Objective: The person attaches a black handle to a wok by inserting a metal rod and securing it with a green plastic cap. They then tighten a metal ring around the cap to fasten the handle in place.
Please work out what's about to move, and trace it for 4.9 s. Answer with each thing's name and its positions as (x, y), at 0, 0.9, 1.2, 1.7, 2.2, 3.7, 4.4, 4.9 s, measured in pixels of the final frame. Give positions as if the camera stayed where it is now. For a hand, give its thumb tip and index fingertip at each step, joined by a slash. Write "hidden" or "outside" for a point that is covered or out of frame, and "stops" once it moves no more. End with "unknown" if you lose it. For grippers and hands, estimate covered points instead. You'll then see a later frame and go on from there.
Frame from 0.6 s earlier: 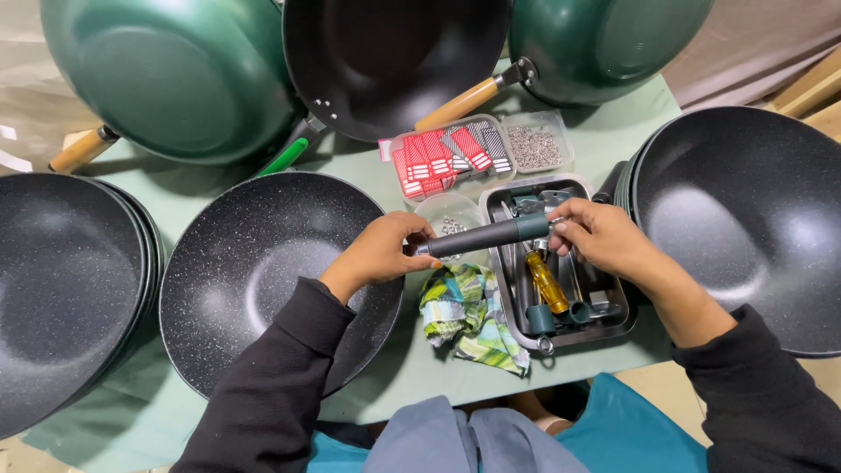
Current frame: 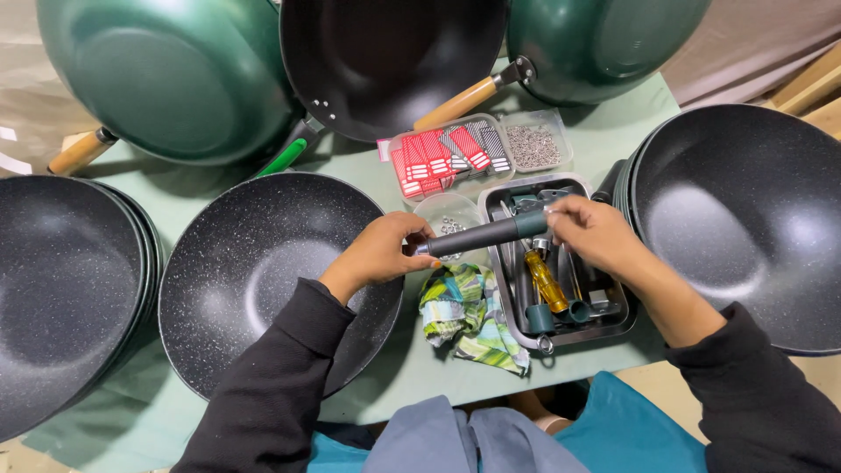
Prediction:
right hand: (552, 219)/(548, 221) (551, 213)/(559, 238) (554, 237)/(550, 207) (549, 223)/(550, 210) (553, 223)/(548, 206) (555, 215)/(542, 202) (553, 223)/(543, 199) (554, 223)/(543, 201)

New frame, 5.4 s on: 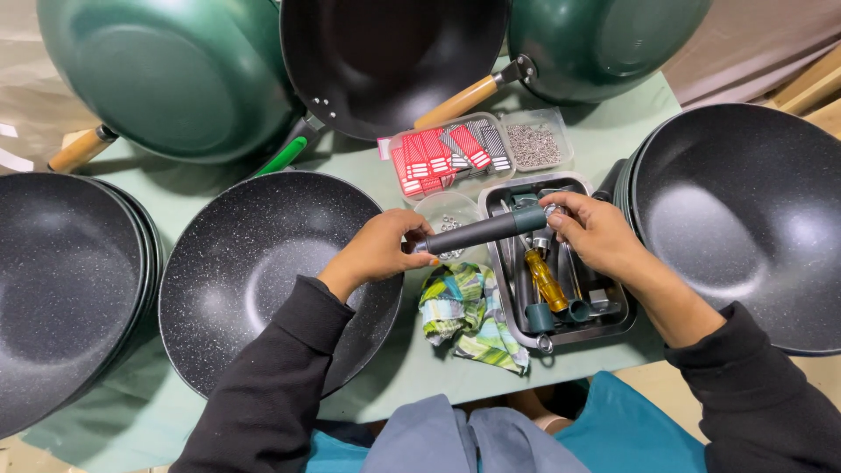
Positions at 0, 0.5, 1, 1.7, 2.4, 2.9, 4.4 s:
black wok handle with green cap: (486, 230) (486, 231) (486, 233) (486, 234) (484, 238) (483, 239) (485, 249)
metal rod with ring end: (553, 213) (554, 214) (553, 215) (554, 219) (554, 223) hidden (557, 236)
left hand: (431, 263)/(431, 238) (429, 264)/(430, 239) (429, 235)/(428, 237) (435, 264)/(429, 244) (432, 267)/(430, 242) (426, 265)/(430, 242) (436, 270)/(431, 250)
right hand: (556, 217)/(546, 202) (542, 228)/(532, 196) (541, 224)/(535, 204) (537, 242)/(534, 208) (530, 247)/(524, 212) (515, 250)/(511, 219) (533, 251)/(528, 231)

